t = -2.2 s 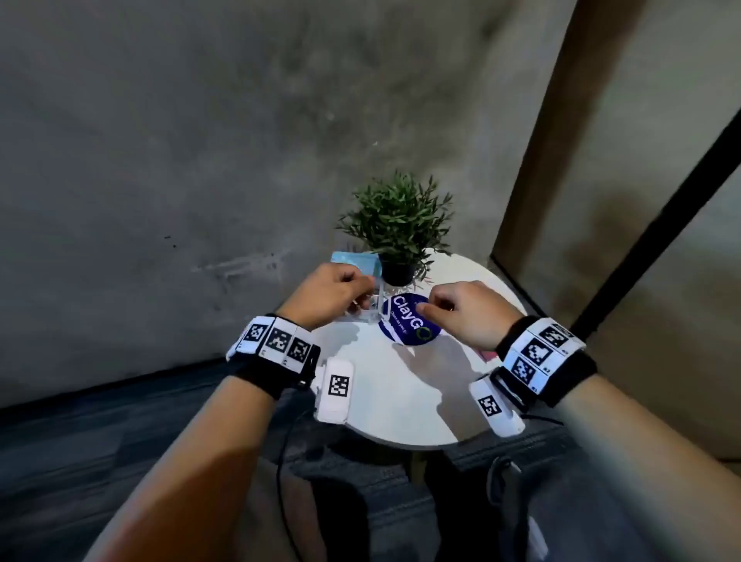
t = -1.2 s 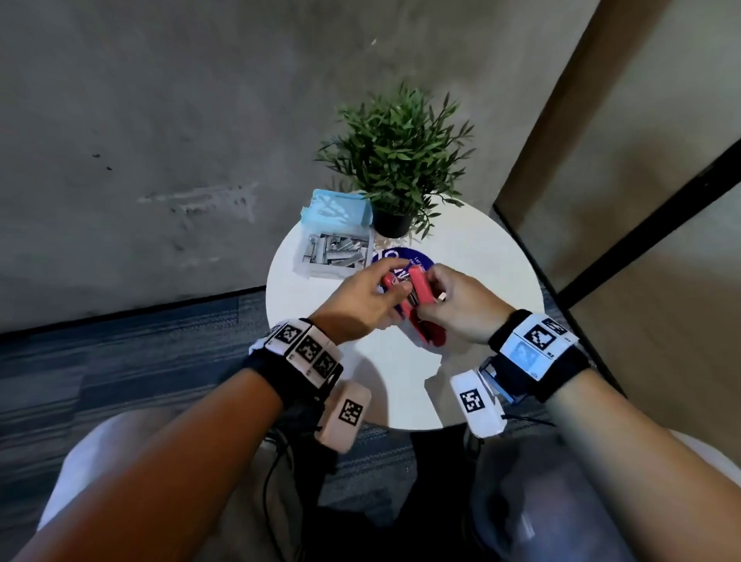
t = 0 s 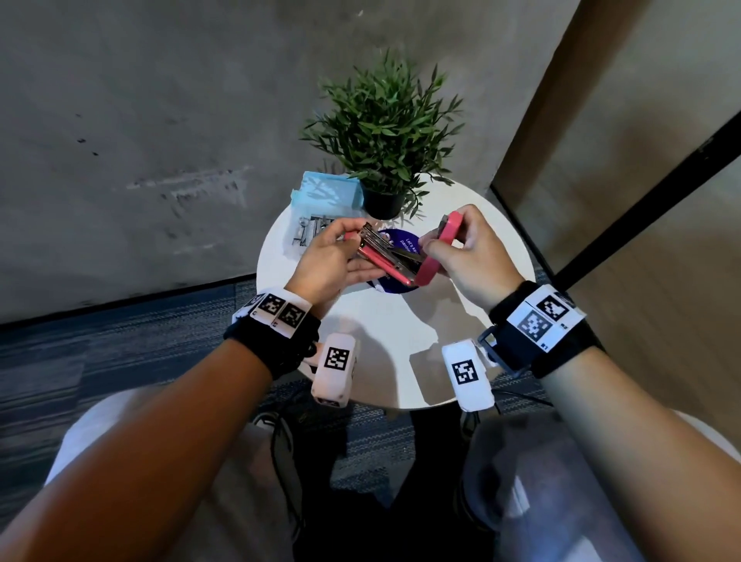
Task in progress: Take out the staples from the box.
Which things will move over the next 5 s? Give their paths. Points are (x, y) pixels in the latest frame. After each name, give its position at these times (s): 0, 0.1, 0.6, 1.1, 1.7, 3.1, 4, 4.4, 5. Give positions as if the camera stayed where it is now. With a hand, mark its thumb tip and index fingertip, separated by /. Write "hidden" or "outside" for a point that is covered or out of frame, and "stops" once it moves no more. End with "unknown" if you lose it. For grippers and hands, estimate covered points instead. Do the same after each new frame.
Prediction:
pink stapler: (411, 260) (410, 259) (408, 243) (427, 305) (439, 290) (430, 284) stops
silver strip of staples: hidden hidden hidden hidden hidden (325, 191) hidden hidden (351, 201)
left hand: (356, 238)/(369, 230) (352, 241)/(366, 231) (328, 234)/(342, 218) (372, 252)/(385, 237) (290, 201)/(297, 204) (325, 199)/(321, 175) (338, 233)/(333, 230) (339, 230)/(332, 232) (348, 213)/(348, 208)
right hand: (423, 239)/(441, 232) (425, 241)/(443, 231) (445, 255)/(464, 245) (412, 308)/(405, 301) (422, 281)/(423, 289) (413, 275)/(418, 280) stops

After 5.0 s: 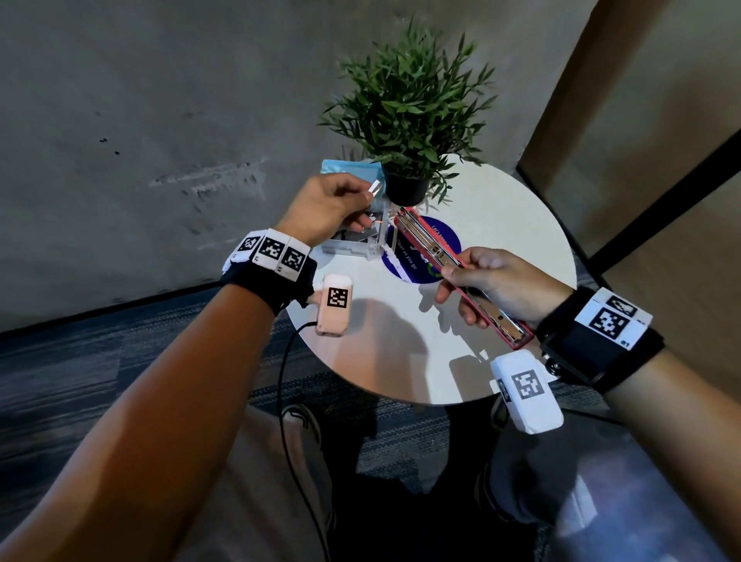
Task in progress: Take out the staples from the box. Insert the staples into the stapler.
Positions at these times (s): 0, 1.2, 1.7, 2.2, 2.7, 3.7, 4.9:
pink stapler: (461, 276) (455, 277) (455, 284) (456, 285) (455, 284) (453, 282) (449, 287)
silver strip of staples: (374, 188) (384, 205) (396, 220) (406, 224) (396, 227) (402, 231) (394, 238)
left hand: (370, 201)/(370, 195) (389, 214)/(394, 200) (393, 206)/(393, 201) (398, 211)/(404, 205) (388, 211)/(397, 210) (394, 215)/(404, 213) (388, 220)/(392, 222)
right hand: (441, 269)/(443, 269) (438, 271)/(433, 275) (436, 274)/(437, 279) (437, 276)/(439, 282) (437, 276)/(440, 288) (436, 277)/(440, 286) (432, 284)/(440, 292)

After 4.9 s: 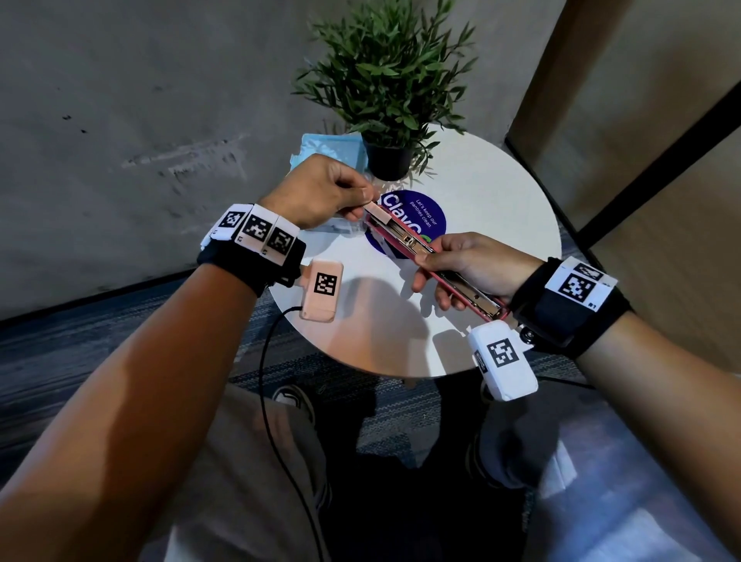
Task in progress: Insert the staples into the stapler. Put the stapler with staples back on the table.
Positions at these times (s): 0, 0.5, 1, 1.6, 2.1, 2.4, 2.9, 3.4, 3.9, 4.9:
pink stapler: (432, 260) (431, 260) (432, 261) (437, 253) (433, 248) (424, 238) (454, 189) (432, 201) (448, 220) (447, 231)
left hand: (368, 194)/(373, 196) (363, 194)/(368, 193) (375, 200)/(376, 200) (394, 206)/(391, 187) (382, 224)/(392, 196) (375, 215)/(384, 193) (396, 209)/(384, 196) (414, 215)/(415, 199) (419, 211)/(421, 204) (429, 192)/(430, 211)
right hand: (415, 257)/(422, 266) (414, 259)/(423, 266) (414, 256)/(421, 265) (417, 249)/(419, 249) (420, 251)/(425, 258) (438, 256)/(413, 246) (516, 133)/(455, 174) (461, 193)/(461, 194) (447, 192)/(431, 210) (434, 220)/(439, 219)

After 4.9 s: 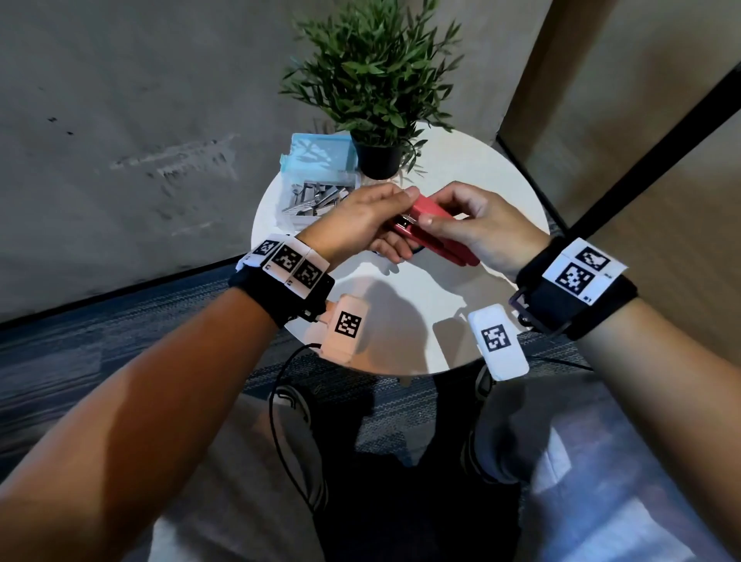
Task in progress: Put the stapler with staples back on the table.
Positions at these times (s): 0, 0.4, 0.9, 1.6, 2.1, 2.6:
pink stapler: (435, 229) (434, 241) (442, 239) (483, 215) (482, 205) (479, 206)
left hand: (416, 191)/(418, 210) (418, 199)/(412, 208) (418, 204)/(420, 209) (420, 244)/(419, 249) (418, 246)/(417, 256) (416, 248)/(414, 259)
right hand: (422, 218)/(427, 217) (426, 208)/(414, 240) (420, 211)/(425, 230) (473, 214)/(497, 218) (471, 219)/(497, 213) (482, 231)/(498, 215)

